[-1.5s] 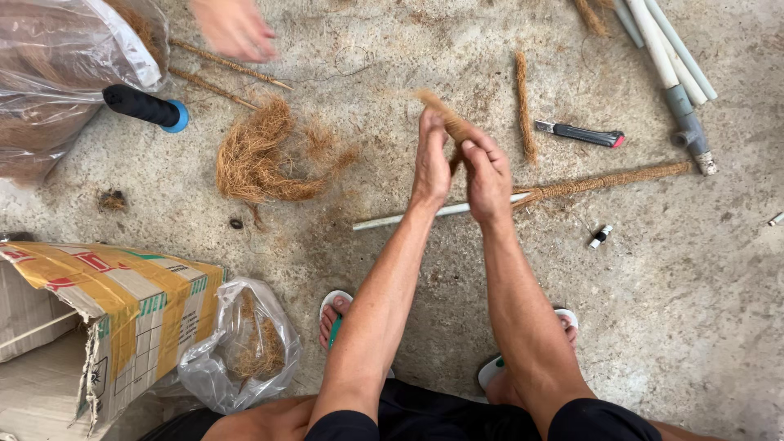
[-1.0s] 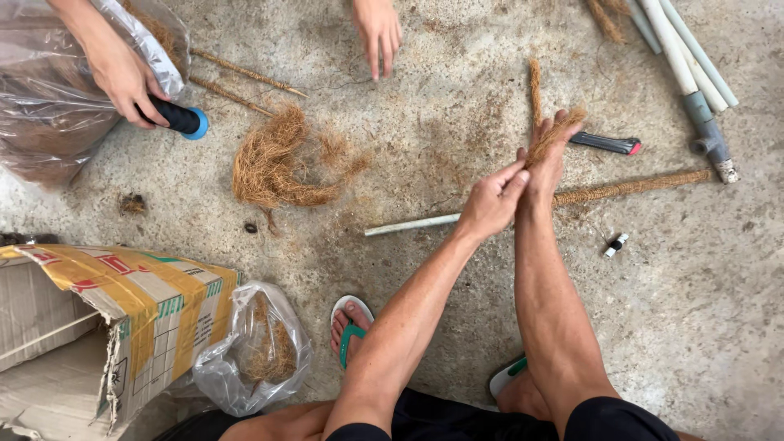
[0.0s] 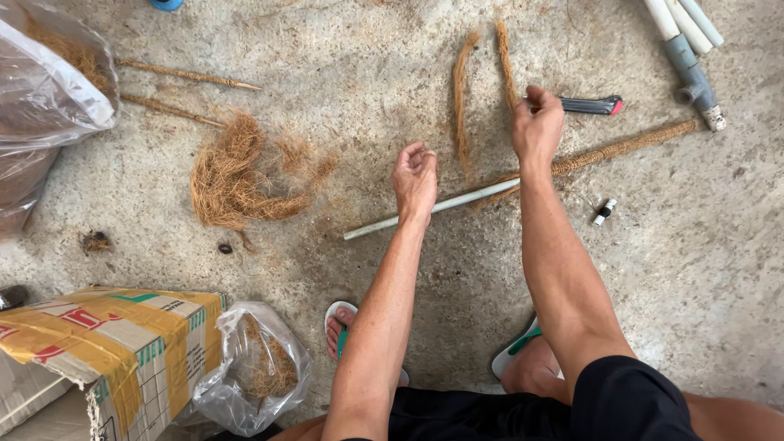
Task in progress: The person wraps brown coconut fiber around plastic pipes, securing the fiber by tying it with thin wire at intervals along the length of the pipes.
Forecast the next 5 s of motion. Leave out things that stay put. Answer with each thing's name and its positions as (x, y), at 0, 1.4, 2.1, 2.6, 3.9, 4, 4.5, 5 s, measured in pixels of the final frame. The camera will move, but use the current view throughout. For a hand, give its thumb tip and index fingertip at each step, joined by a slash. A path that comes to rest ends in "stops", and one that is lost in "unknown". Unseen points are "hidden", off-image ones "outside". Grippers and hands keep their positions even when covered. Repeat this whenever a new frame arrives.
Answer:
plastic pipe partly wrapped in coconut fiber: (521, 181) (521, 181) (521, 181) (521, 181) (553, 168) (542, 158) (495, 114) (503, 136)
curved rolled strand of coconut fiber: (459, 96) (455, 68) (454, 123) (430, 118) stops
rolled strand of coconut fiber: (508, 76) (480, 72) (484, 115) (612, 123) (667, 151) (660, 156) (599, 156) (545, 160)
left hand: (433, 157)/(424, 147) (432, 149)/(433, 140) (451, 164)/(453, 151) (421, 161)/(420, 154) (473, 212)/(478, 204) (464, 206)/(468, 195) (453, 189)/(449, 173) (462, 174)/(448, 139)
right hand: (520, 103)/(528, 89) (467, 125)/(493, 101) (473, 131)/(479, 114) (623, 99)/(635, 85) (647, 121)/(659, 117) (642, 120)/(650, 122) (575, 120)/(569, 122) (510, 138)/(508, 137)

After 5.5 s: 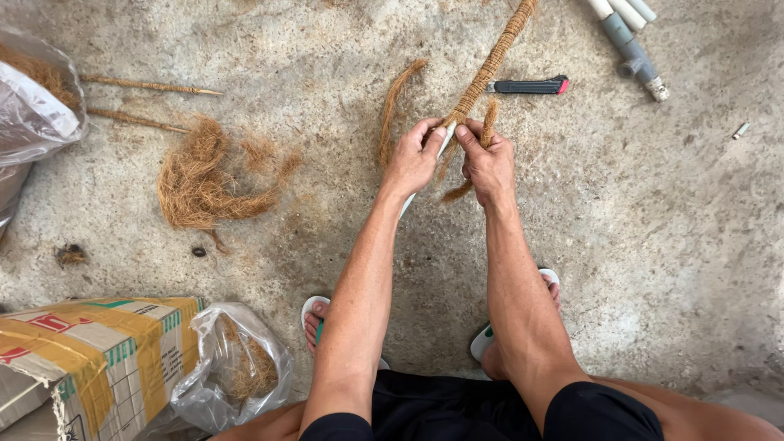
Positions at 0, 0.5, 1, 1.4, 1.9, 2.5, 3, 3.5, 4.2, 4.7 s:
plastic pipe partly wrapped in coconut fiber: (454, 120) (446, 120) (450, 121) (449, 124) (448, 128) (455, 129) (435, 121) (430, 121) (458, 124) (457, 128)
rolled strand of coconut fiber: (483, 147) (489, 144) (432, 176) (431, 180) (430, 182) (436, 180) (428, 171) (425, 176) (436, 185) (433, 190)
left hand: (442, 132)/(443, 121) (433, 130)/(437, 126) (428, 126)/(439, 126) (432, 137)/(437, 125) (439, 148)/(439, 124) (449, 150)/(446, 129) (433, 135)/(429, 115) (428, 131)/(423, 112) (453, 151)/(450, 125) (453, 156)/(452, 130)
right hand: (459, 130)/(459, 123) (498, 115)/(477, 108) (449, 147)/(446, 147) (450, 148)/(445, 156) (448, 141)/(448, 156) (458, 132)/(459, 144) (426, 202)/(432, 194) (422, 200)/(439, 194) (460, 126)/(474, 111) (459, 135)/(468, 128)

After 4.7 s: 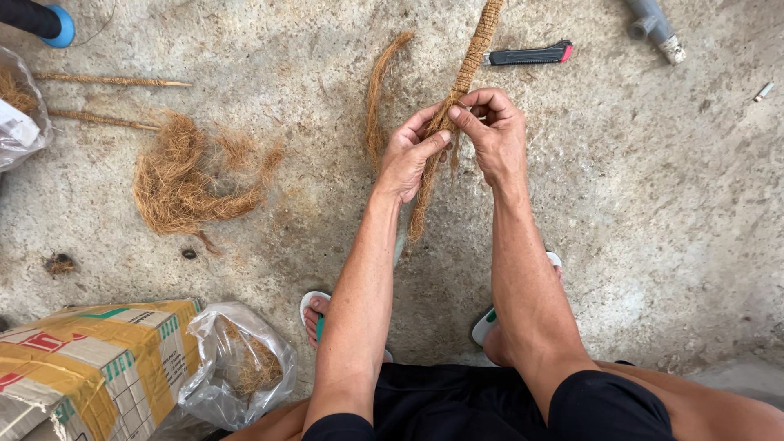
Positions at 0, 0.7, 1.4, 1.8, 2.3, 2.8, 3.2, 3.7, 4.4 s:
plastic pipe partly wrapped in coconut fiber: (451, 105) (459, 104) (493, 97) (505, 92) (485, 91) (459, 101) (441, 103) (438, 113) (432, 130)
rolled strand of coconut fiber: (429, 174) (424, 174) (443, 132) (451, 120) (448, 113) (440, 143) (410, 167) (411, 178) (407, 190)
left hand: (448, 136)/(445, 107) (449, 139)/(436, 107) (441, 147)/(441, 127) (429, 144)/(432, 135) (437, 119)/(435, 90) (452, 123)/(449, 87) (429, 115)/(438, 99) (431, 127)/(444, 121) (424, 142)/(436, 139)
right hand: (453, 113)/(463, 105) (459, 111)/(484, 89) (508, 84)/(533, 87) (521, 81)/(543, 89) (497, 85)/(520, 87) (457, 103)/(483, 97) (459, 109)/(471, 90) (457, 109)/(462, 100) (389, 75)/(383, 55)

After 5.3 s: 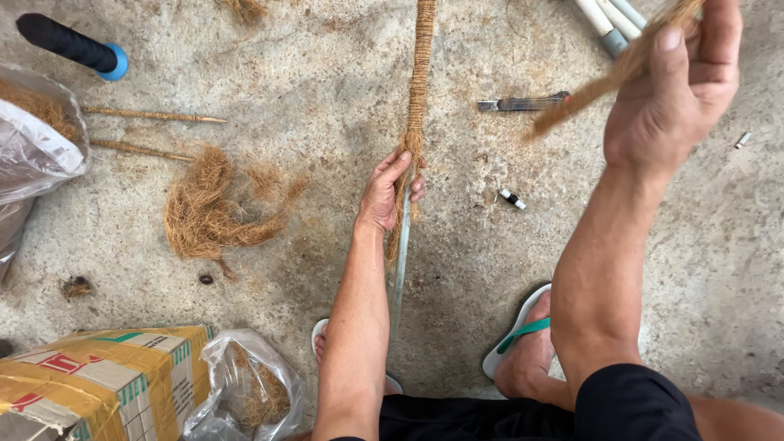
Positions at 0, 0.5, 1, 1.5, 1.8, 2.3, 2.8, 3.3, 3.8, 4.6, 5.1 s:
plastic pipe partly wrapped in coconut fiber: (412, 147) (422, 135) (418, 134) (414, 131) (425, 135) (426, 135) (428, 135) (427, 136) (434, 139) (439, 139) (422, 142)
curved rolled strand of coconut fiber: (619, 74) (459, 208) (426, 196) (480, 225) (450, 188) (445, 186) (443, 185) (440, 186) (438, 188) (441, 196) (438, 200)
rolled strand of coconut fiber: (397, 208) (411, 200) (409, 199) (407, 199) (412, 200) (414, 200) (416, 201) (415, 200) (418, 202) stops
left hand: (407, 155)/(417, 149) (409, 140)/(426, 143) (404, 137)/(421, 138) (402, 136)/(420, 130) (411, 138)/(428, 136) (416, 142)/(429, 130) (419, 143)/(432, 132) (421, 146)/(433, 132) (429, 149)/(439, 137) (421, 144)/(449, 146) (423, 150)/(433, 132)
right hand: (667, 33)/outside (463, 197)/(455, 139) (425, 189)/(425, 149) (468, 198)/(454, 182) (455, 170)/(443, 157) (437, 169)/(441, 153) (438, 166)/(440, 136) (433, 163)/(440, 134) (441, 151)/(447, 141) (439, 152)/(446, 149) (443, 158)/(441, 156)

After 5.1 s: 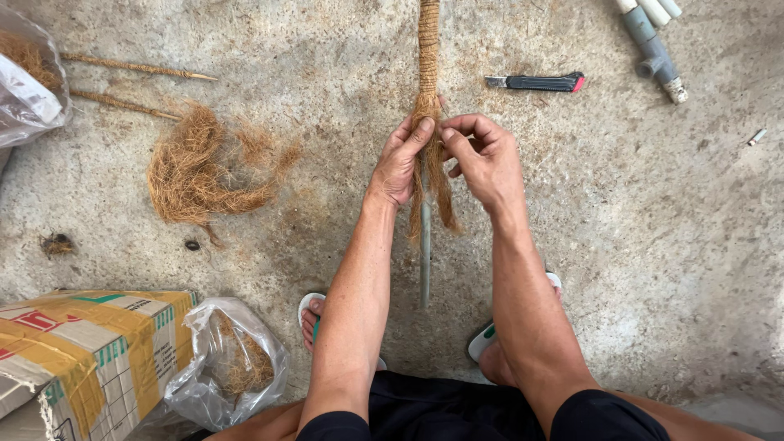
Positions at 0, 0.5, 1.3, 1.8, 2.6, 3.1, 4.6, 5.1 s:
plastic pipe partly wrapped in coconut fiber: (426, 116) (421, 111) (414, 108) (421, 107) (435, 113) (438, 116) (441, 123) (439, 123)
curved rolled strand of coconut fiber: (441, 181) (439, 197) (430, 199) (431, 194) (441, 188) (444, 180) stops
left hand: (426, 125)/(438, 106) (419, 114)/(433, 95) (403, 108)/(428, 94) (412, 112)/(434, 102) (426, 116)/(447, 106) (442, 129)/(452, 110) (448, 142)/(453, 124) (442, 131)/(453, 122)
right hand: (447, 135)/(445, 133) (430, 168)/(445, 165) (421, 193)/(434, 181) (431, 149)/(433, 133) (431, 142)/(442, 121) (449, 125)/(450, 122) (456, 120)/(457, 115) (454, 121)/(454, 117)

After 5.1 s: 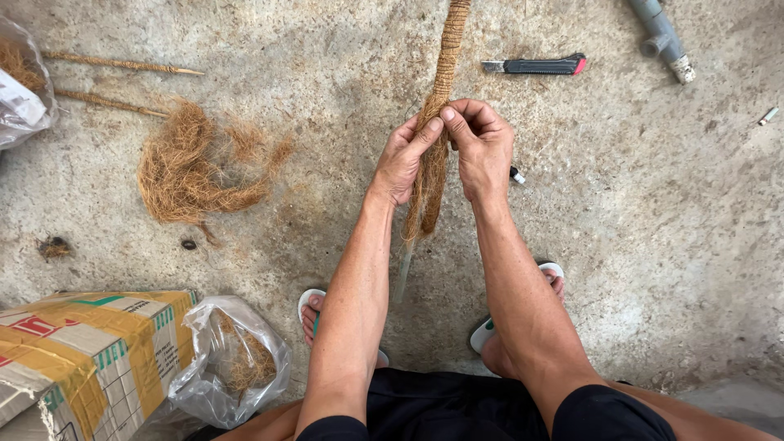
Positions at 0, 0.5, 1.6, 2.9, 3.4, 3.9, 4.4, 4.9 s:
plastic pipe partly wrapped in coconut fiber: (432, 115) (431, 113) (390, 94) (432, 108) (453, 112) (466, 96) (467, 85) (463, 70)
curved rolled strand of coconut fiber: (436, 176) (436, 176) (415, 181) (420, 187) (427, 197) (434, 169) (441, 155) (437, 144)
rolled strand of coconut fiber: (418, 184) (416, 184) (400, 170) (409, 181) (415, 186) (425, 156) (431, 136) (427, 128)
left hand: (436, 124)/(447, 113) (435, 122)/(445, 113) (381, 92)/(406, 77) (424, 110)/(449, 110) (447, 128)/(456, 137) (420, 96)/(425, 77) (462, 132)/(457, 99) (449, 140)/(445, 111)
right hand: (447, 113)/(448, 109) (443, 111)/(448, 110) (412, 165)/(421, 164) (441, 115)/(461, 75) (457, 123)/(449, 100) (469, 100)/(477, 70) (470, 84)/(483, 51) (466, 62)/(480, 26)

